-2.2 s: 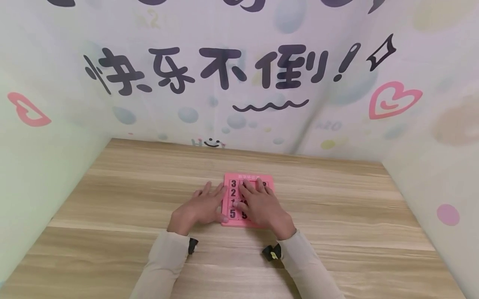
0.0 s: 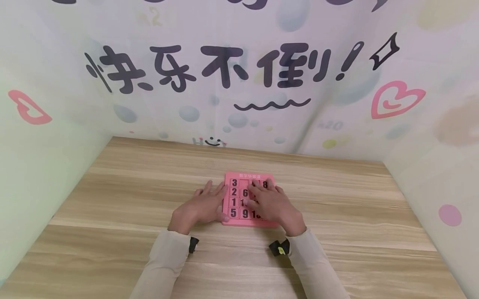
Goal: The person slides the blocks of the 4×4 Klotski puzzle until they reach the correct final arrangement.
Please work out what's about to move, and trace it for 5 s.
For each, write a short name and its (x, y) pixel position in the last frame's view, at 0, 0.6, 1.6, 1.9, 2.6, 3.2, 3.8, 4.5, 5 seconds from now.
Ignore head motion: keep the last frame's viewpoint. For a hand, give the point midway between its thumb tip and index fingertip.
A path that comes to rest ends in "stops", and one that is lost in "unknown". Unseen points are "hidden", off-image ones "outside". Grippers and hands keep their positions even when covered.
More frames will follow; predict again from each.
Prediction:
right hand: (245, 192) (246, 192) (232, 193) (229, 193) (231, 194) (233, 194) unknown

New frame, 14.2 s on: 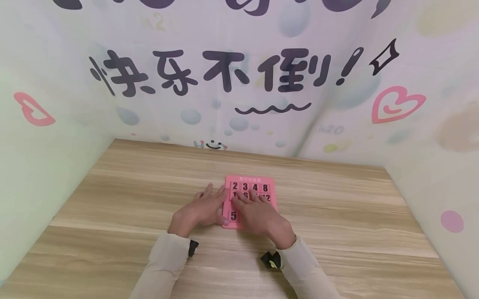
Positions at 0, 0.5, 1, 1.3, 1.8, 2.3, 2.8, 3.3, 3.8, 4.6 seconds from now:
right hand: (234, 208) (234, 207) (238, 215) (236, 225) stops

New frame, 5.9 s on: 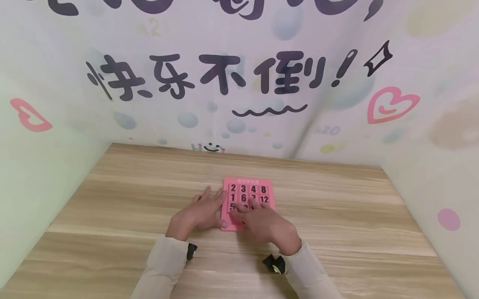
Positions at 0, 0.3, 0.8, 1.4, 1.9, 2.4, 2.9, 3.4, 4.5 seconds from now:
pink number 9 tile: hidden (243, 219) (243, 219) (242, 219) (238, 218) (235, 219) stops
right hand: (236, 220) (243, 222) (247, 226) (244, 230) (241, 232) (239, 231) (239, 230) (237, 233) (251, 228)

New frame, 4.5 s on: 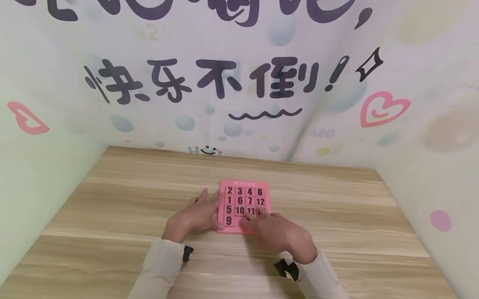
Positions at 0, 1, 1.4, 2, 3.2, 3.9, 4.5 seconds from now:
pink number 13 tile: hidden (250, 222) (248, 222) (242, 222) stops
right hand: (247, 229) (251, 234) (248, 234) (243, 234) (238, 235) (247, 233) (258, 231)

